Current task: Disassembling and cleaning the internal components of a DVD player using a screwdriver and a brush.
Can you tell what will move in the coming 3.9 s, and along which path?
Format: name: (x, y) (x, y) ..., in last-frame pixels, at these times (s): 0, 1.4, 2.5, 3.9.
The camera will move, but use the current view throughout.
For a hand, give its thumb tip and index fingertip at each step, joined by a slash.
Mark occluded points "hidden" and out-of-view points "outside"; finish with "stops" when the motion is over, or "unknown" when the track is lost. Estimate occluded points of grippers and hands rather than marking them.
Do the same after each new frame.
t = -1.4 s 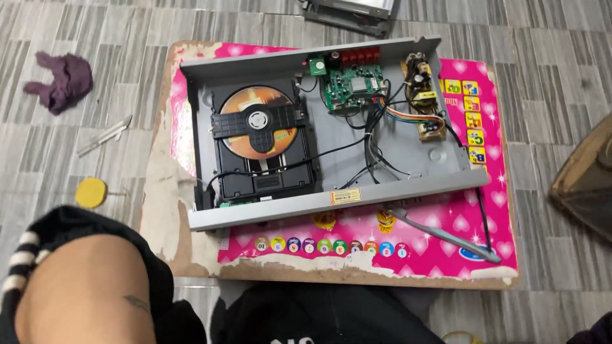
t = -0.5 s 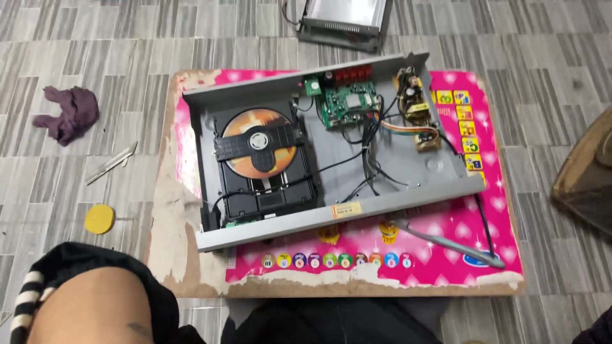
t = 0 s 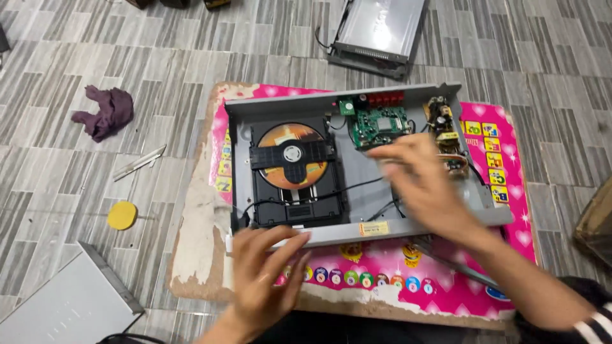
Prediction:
small white cleaning wipe: (389, 169) (286, 210) (259, 184) (286, 157)
left hand: (303, 270)/(288, 255) (285, 231)/(281, 221) (292, 233)/(288, 220) (326, 210)/(289, 174)
right hand: (409, 171)/(397, 145) (298, 211)/(290, 209) (273, 191)/(266, 191) (296, 151)/(292, 156)

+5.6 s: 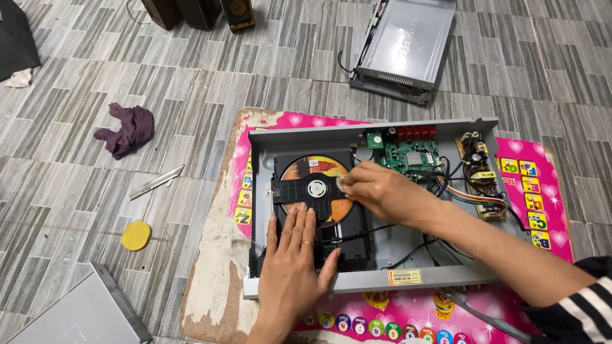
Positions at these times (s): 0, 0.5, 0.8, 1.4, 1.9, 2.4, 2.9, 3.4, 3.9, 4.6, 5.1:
open gray DVD player chassis: (382, 210) (382, 209) (382, 210) (382, 208) (387, 211) (385, 211) (388, 209) (389, 210) (389, 210) (395, 218) (394, 221)
small white cleaning wipe: (342, 183) (349, 176) (353, 151) (345, 159) (335, 157) (323, 155) (353, 200) (347, 215) (357, 241) (311, 256) (292, 262)
left hand: (337, 249)/(305, 211) (336, 249)/(304, 211) (334, 250)/(304, 211) (336, 248)/(305, 211) (337, 249)/(307, 212) (336, 251)/(307, 214) (335, 249)/(306, 213) (329, 248)/(309, 212) (316, 233)/(306, 211) (295, 239)/(307, 221) (278, 243)/(298, 214)
right hand: (352, 192)/(346, 191) (360, 186)/(350, 183) (362, 160)/(353, 155) (356, 168)/(348, 167) (276, 176)/(275, 177) (333, 160)/(334, 160) (361, 204)/(362, 205) (353, 219)/(356, 225) (362, 245)/(365, 251) (312, 262)/(318, 269) (281, 266)/(288, 270)

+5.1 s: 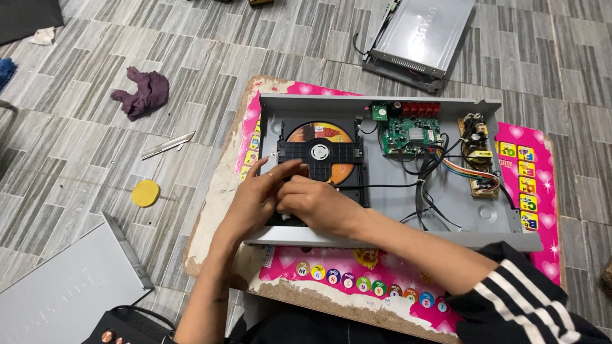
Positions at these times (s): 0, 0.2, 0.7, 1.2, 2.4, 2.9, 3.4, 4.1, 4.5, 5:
open gray DVD player chassis: (387, 174) (385, 176) (389, 177) (385, 177) (387, 183) (389, 185) (384, 186) (376, 185) stops
small white cleaning wipe: (291, 205) (284, 207) (268, 235) (270, 214) (282, 200) (287, 210) (367, 206) (405, 197) (417, 202) (415, 233)
left hand: (279, 189)/(301, 161) (271, 183)/(291, 152) (208, 193)/(209, 175) (242, 196)/(256, 188) (272, 211)/(273, 193) (280, 213)/(278, 201) (321, 213)/(324, 200) (392, 197)/(390, 196) (386, 203)/(384, 194) (386, 205)/(388, 191)
right hand: (281, 205)/(287, 210) (290, 212)/(293, 218) (269, 235)/(274, 240) (276, 215)/(272, 215) (292, 199)/(282, 195) (291, 203)/(293, 202) (368, 201)/(371, 200) (407, 197)/(408, 200) (430, 201)/(427, 200) (422, 248)/(413, 232)

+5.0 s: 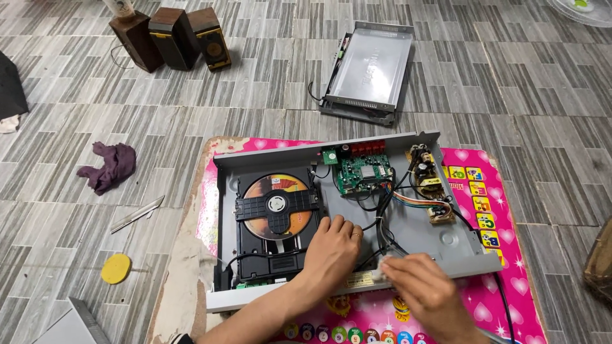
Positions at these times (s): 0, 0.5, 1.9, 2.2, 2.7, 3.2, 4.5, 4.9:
small white cleaning wipe: (382, 268) (400, 273) (505, 258) (469, 258) (454, 260) (501, 260) (433, 262) (419, 278)
left hand: (352, 242)/(352, 227) (352, 244)/(353, 226) (353, 242)/(355, 225) (361, 241)/(366, 219) (400, 285)/(395, 261) (401, 287)/(399, 263) (409, 300)/(407, 251) (416, 302)/(414, 270)
right hand: (393, 282)/(380, 267) (411, 284)/(406, 271) (508, 266)/(509, 268) (469, 272)/(471, 267) (459, 274)/(464, 262) (509, 273)/(515, 260) (443, 292)/(435, 267) (414, 292)/(428, 285)

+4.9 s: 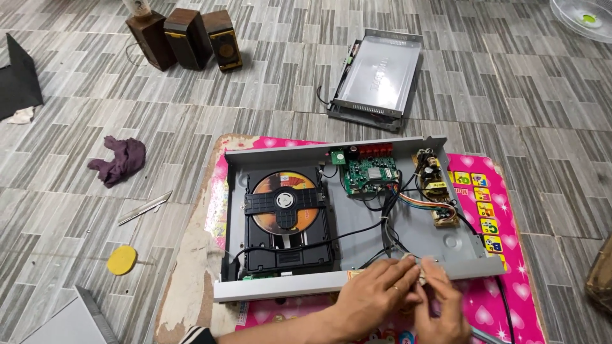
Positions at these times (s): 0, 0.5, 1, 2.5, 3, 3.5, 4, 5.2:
small white cleaning wipe: (421, 273) (418, 264) (301, 276) (221, 291) (213, 282) (213, 281) hidden (372, 279)
left hand: (418, 295)/(416, 264) (418, 293)/(434, 270) (296, 306)/(311, 288) (219, 309)/(223, 290) (215, 312)/(219, 291) (220, 307)/(222, 291) (249, 307)/(252, 283) (354, 278)/(357, 258)
right hand: (415, 288)/(429, 281) (443, 289)/(454, 271) (441, 291)/(451, 274) unknown

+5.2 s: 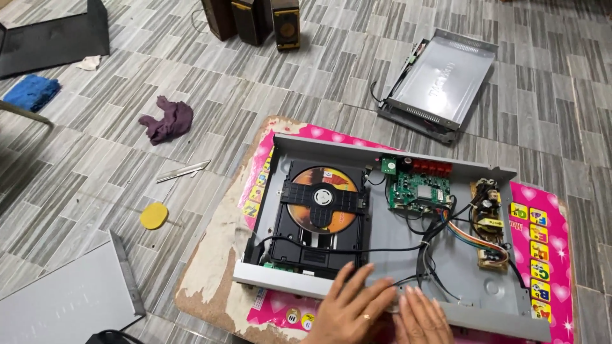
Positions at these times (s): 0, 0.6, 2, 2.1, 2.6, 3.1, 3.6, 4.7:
open gray DVD player chassis: (394, 232) (392, 227) (391, 231) (385, 230) (387, 228) (384, 229) (383, 224) (386, 231)
small white cleaning wipe: (395, 304) (465, 320) (471, 325) (506, 326) (573, 315) (507, 208) (506, 243) hidden
left hand: (383, 304)/(392, 285) (377, 306)/(387, 289) (374, 308)/(386, 290) (375, 306)/(386, 288) (374, 307)/(388, 281) (393, 304)/(411, 284) (393, 300)/(412, 279) (397, 305)/(413, 283)
right hand: (394, 315)/(400, 300) (469, 330)/(472, 308) (481, 339)/(479, 321) (512, 341)/(513, 326) (584, 334)/(580, 313) (515, 212)/(513, 204) (514, 247)/(509, 238) (459, 192)/(460, 191)

